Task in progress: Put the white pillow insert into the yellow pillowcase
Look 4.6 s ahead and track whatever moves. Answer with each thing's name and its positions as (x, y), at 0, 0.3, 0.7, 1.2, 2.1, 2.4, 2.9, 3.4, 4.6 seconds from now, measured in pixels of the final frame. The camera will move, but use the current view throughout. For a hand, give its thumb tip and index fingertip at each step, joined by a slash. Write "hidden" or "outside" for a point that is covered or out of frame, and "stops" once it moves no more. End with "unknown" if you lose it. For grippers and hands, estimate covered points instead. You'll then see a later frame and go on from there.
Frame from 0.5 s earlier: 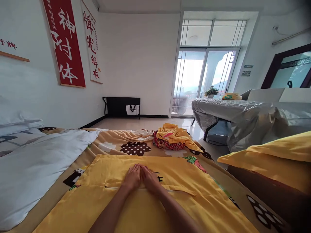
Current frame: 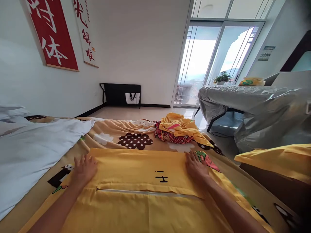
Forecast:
yellow pillowcase: (148, 197) (148, 199) (150, 200) (150, 204) (149, 213) (151, 212) (149, 209) (152, 201) (153, 203)
right hand: (189, 162)/(187, 153) (145, 165)/(142, 157) (195, 164)/(196, 155) (176, 171)/(175, 162) outside/(135, 203) unknown

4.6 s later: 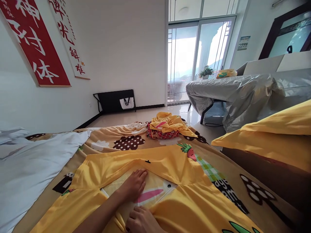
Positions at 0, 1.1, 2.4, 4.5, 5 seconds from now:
yellow pillowcase: (143, 193) (146, 191) (144, 192) (135, 204) hidden
white pillow insert: (34, 172) (34, 172) (34, 172) hidden (110, 30)
left hand: (145, 182)/(149, 175) (137, 179)/(139, 171) (144, 177)/(144, 167) unknown
right hand: outside/(130, 228) outside/(129, 225) outside/(129, 225) (131, 231)/(128, 227) (112, 100)/(151, 73)

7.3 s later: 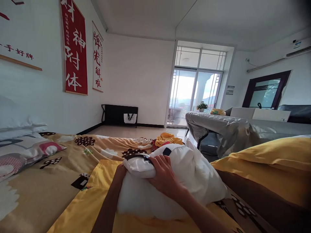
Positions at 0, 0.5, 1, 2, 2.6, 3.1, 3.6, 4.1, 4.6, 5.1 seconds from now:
white pillow insert: (175, 181) (179, 176) (180, 176) (184, 172) (183, 172) (183, 173) (184, 174) (183, 172) (183, 174) (181, 174)
right hand: (146, 173)/(147, 159) (146, 196)/(153, 166) (154, 193)/(160, 167) (162, 183)/(157, 169) (157, 199)/(160, 160) (171, 168)/(167, 160) (171, 165)/(168, 163) (179, 170)/(174, 155) (176, 167)/(173, 166) (162, 184)/(161, 162)

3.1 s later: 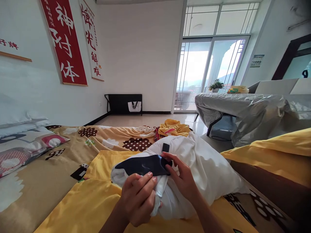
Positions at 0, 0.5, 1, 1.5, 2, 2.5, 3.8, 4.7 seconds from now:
yellow pillowcase: (102, 201) (102, 201) (102, 201) (102, 201) (102, 201) (102, 201) (117, 206) (111, 201)
white pillow insert: (182, 173) (183, 174) (182, 174) (182, 174) (180, 172) (179, 170) (194, 186) (193, 184)
left hand: (157, 200)/(154, 195) (160, 209)/(158, 206) (161, 208)/(157, 205) (150, 187)/(148, 187) (134, 164)/(136, 165) (130, 165)/(132, 168) (122, 189)/(126, 191) (120, 173)/(123, 169)
right hand: (168, 165)/(163, 154) (167, 161)/(164, 158) (179, 167)/(172, 149) (175, 162)/(172, 161) (157, 182)/(157, 155) (154, 174)/(152, 164) (154, 162)/(151, 158) (148, 177)/(143, 173)

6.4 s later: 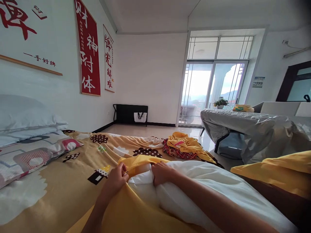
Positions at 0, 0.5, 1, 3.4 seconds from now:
yellow pillowcase: (126, 207) (127, 220) outside outside
white pillow insert: (209, 195) (215, 201) (227, 215) (213, 212)
left hand: (124, 176)/(126, 172) (126, 197)/(131, 186) (134, 182)/(137, 181) outside
right hand: (156, 185)/(154, 172) (151, 205)/(147, 192) (156, 231)/(145, 194) outside

